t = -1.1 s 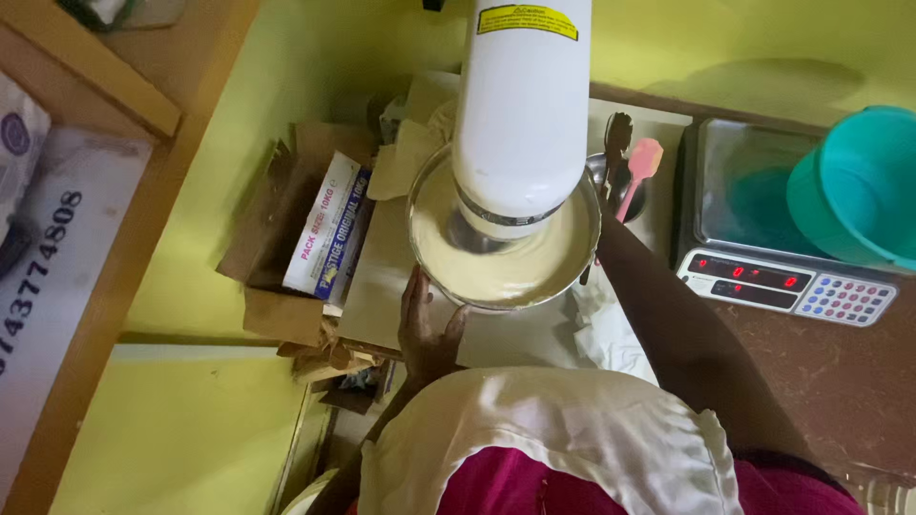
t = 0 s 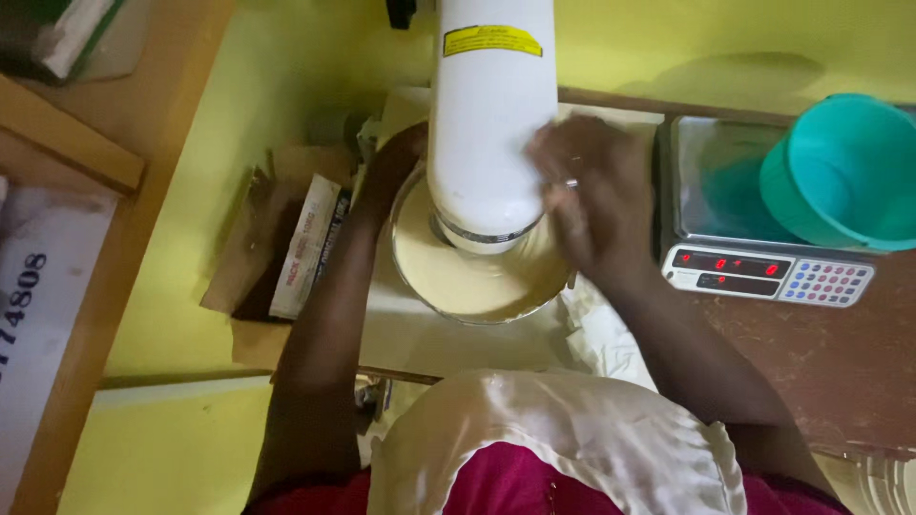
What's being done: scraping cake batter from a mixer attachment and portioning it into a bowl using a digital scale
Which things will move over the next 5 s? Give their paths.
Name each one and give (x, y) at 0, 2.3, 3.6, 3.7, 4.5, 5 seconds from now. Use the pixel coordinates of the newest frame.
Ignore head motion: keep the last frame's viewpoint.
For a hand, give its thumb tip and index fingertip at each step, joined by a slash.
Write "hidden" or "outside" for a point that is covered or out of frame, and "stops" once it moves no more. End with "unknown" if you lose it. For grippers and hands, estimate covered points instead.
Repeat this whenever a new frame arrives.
steel mixing bowl of batter: (484, 246) (484, 246) (463, 236) (465, 238) (505, 302) (785, 371)
metal mixer paddle attachment: hidden (456, 203) (490, 228) (497, 230) (589, 267) (828, 340)
white stand mixer tilting head: (492, 122) (507, 9) stops
left hand: (398, 155)/(404, 137) outside (417, 225)/(436, 226) (414, 228)/(434, 227) (467, 266)/(488, 264) (689, 325)/(709, 318)
right hand: (552, 182)/(537, 151) (471, 133)/(471, 129) (533, 223)/(540, 224) (538, 215)/(550, 212) (673, 265)/(692, 263) outside

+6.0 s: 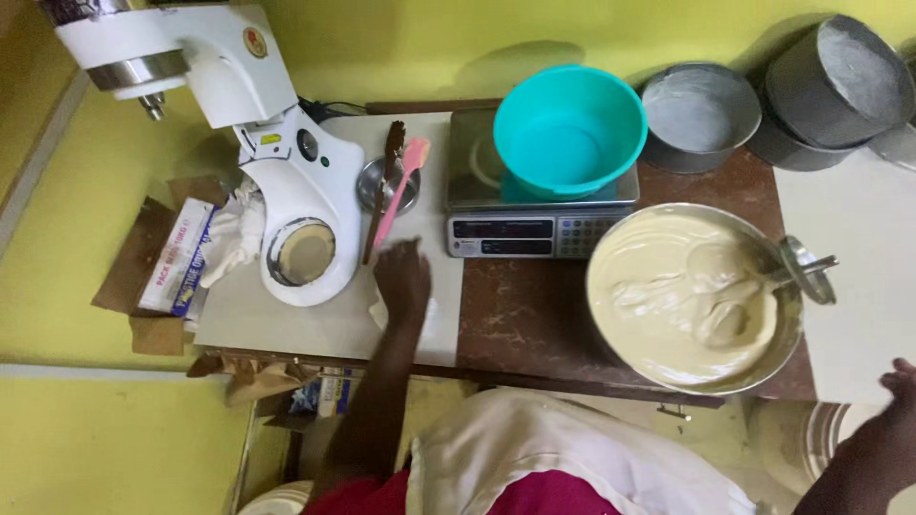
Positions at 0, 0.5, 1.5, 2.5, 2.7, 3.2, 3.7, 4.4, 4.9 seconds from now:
metal mixer paddle attachment: (759, 282) (759, 282) (745, 290) (720, 251) (721, 252) (708, 264) (698, 254) (726, 234) (709, 237)
pink silicone spatula: (402, 186) (415, 177) outside (880, 293) (776, 285) (826, 333) (863, 358) (693, 323) (738, 321)
left hand: (422, 252)/(420, 238) (397, 217)/(389, 193) (786, 308)/(902, 252) (732, 255)/(766, 185) (715, 263)/(728, 180) (704, 263)/(727, 205) (699, 256)/(717, 185) (775, 230)/(754, 176) (747, 218)/(743, 159)
right hand: (881, 380)/(879, 370) (862, 431)/(836, 428) outside (903, 399)/(905, 337) (839, 413)/(818, 320) (873, 440)/(856, 370) (907, 491)/(913, 418) (785, 402)/(741, 356) (808, 405)/(797, 354)

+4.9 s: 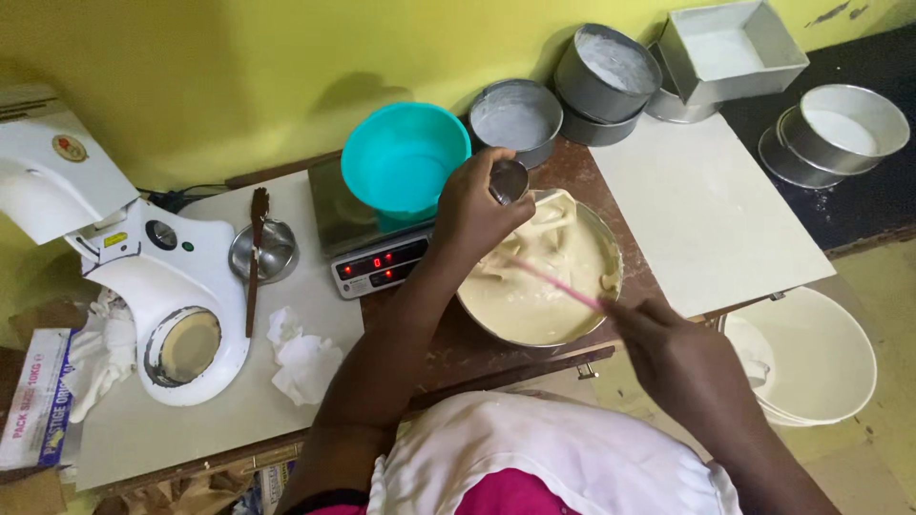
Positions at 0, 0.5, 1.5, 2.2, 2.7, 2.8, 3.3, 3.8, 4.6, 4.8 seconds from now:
metal mixer paddle attachment: (527, 222) (537, 232) (527, 231) (514, 234) (543, 232) (547, 231) (507, 236) (509, 242) (513, 238) (517, 240)
pink silicone spatula: (551, 282) (537, 289) (579, 261) (562, 281) (555, 276) (553, 286) (584, 283) (581, 282) (601, 273) (586, 281)
left hand: (531, 199)/(513, 156) (531, 214)/(522, 167) (530, 225)/(524, 180) (503, 229)/(492, 185) (542, 224)/(543, 177) (547, 226)/(549, 177) (501, 209)/(497, 166) (496, 215)/(492, 172) (473, 240)/(453, 197) (470, 252)/(438, 214)
right hand: (617, 330)/(597, 293) (609, 335)/(582, 296) (660, 318)/(628, 275) (633, 339)/(614, 302) (640, 319)/(601, 284) (644, 323)/(601, 289) (652, 336)/(633, 304) (650, 334)/(633, 301) (661, 326)/(641, 305) (658, 320)/(641, 295)

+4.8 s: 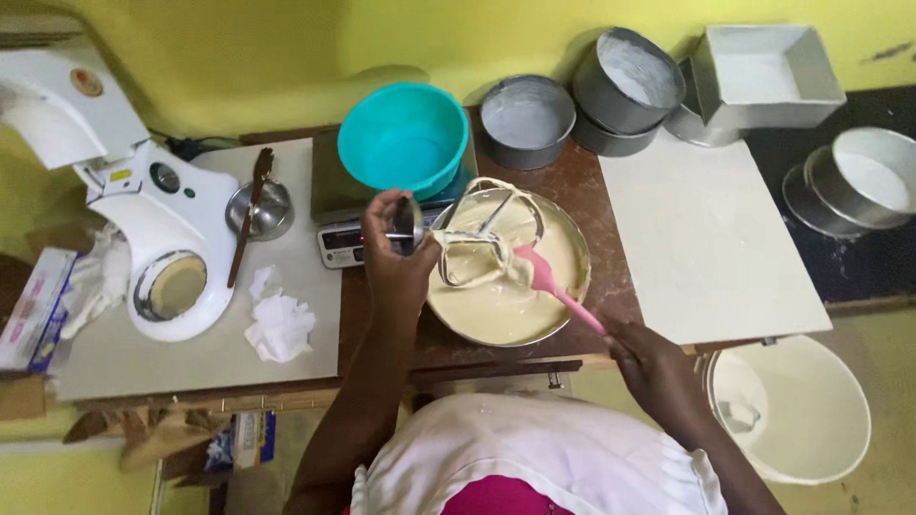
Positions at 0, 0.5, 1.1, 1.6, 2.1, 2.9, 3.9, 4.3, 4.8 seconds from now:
metal mixer paddle attachment: (481, 236) (472, 232) (458, 243) (480, 220) (482, 226) (486, 224) (496, 173) (507, 221) (497, 202)
pink silicone spatula: (555, 290) (582, 269) (584, 266) (545, 276) (624, 307) (601, 261) (545, 272) (563, 245) (521, 280)
left hand: (432, 240)/(405, 198) (409, 260)/(373, 238) (402, 264)/(354, 238) (437, 259)/(373, 225) (433, 242)/(373, 212) (410, 225)/(385, 215) (431, 206)/(474, 195) (441, 222)/(481, 227) (460, 217)/(506, 235)
right hand: (618, 342)/(607, 314) (627, 325)/(616, 298) (652, 319)/(630, 289) (616, 311)/(593, 293) (732, 364)/(672, 316) (663, 318)/(641, 285) (617, 280)/(601, 271) (640, 241)/(626, 236) (592, 278)/(577, 269)

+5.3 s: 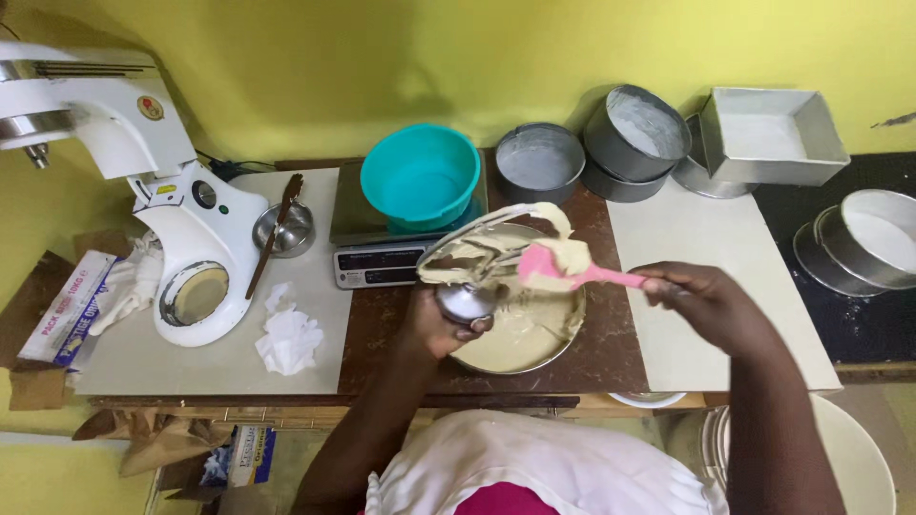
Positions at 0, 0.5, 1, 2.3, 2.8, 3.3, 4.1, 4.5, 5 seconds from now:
metal mixer paddle attachment: (490, 252) (472, 243) (457, 240) (515, 243) (518, 239) (493, 227) (498, 226) (478, 220) (507, 230)
pink silicone spatula: (580, 272) (602, 267) (664, 308) (540, 293) (526, 303) (534, 307) (568, 285) (638, 341) (564, 269)
left hand: (450, 263)/(497, 270) (409, 249)/(448, 250) (405, 259)/(446, 253) (446, 252)/(479, 262) (455, 256)/(490, 262) (437, 258)/(473, 257) (437, 251)/(474, 249) (421, 250)/(462, 248) (435, 254)/(470, 249)
right hand: (645, 290)/(629, 284) (686, 294)/(673, 273) (736, 372)/(704, 327) (599, 351)/(585, 314) (577, 360)/(554, 332) (579, 361)/(560, 349) (615, 348)/(600, 327) (727, 396)/(680, 347) (627, 328)/(613, 296)

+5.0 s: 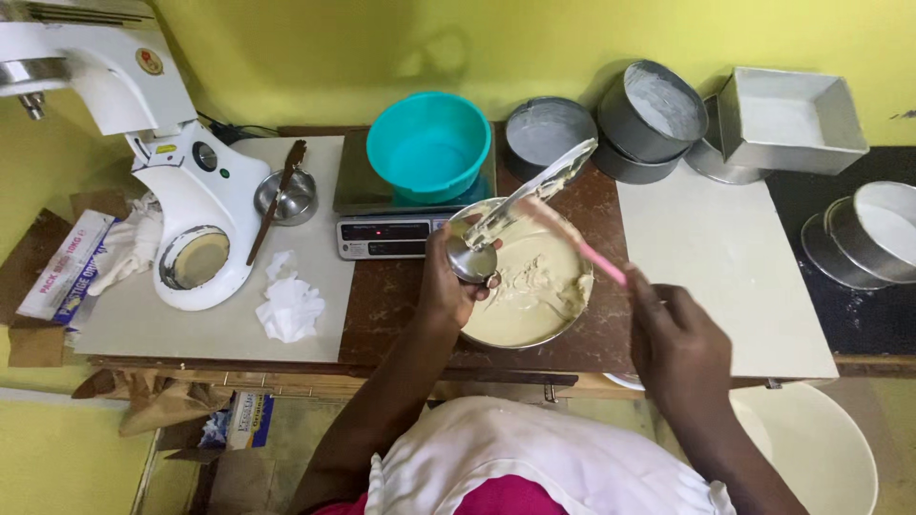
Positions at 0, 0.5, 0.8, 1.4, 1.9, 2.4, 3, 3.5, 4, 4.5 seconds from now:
metal mixer paddle attachment: (518, 203) (516, 195) (509, 195) (487, 182) (497, 204) (495, 196) (490, 200) (474, 204) (463, 208) (477, 213)
pink silicone spatula: (577, 243) (525, 277) (546, 269) (528, 281) (546, 266) (545, 260) (541, 270) (550, 267) (541, 300) (593, 269)
right hand: (638, 305)/(626, 272) (573, 331)/(561, 318) (592, 333)/(578, 302) (578, 339)/(557, 321) (592, 328)/(578, 300) (583, 332)/(562, 317) (576, 334)/(560, 314) (574, 326)/(554, 306) (564, 341)/(544, 331) (644, 320)/(636, 292)

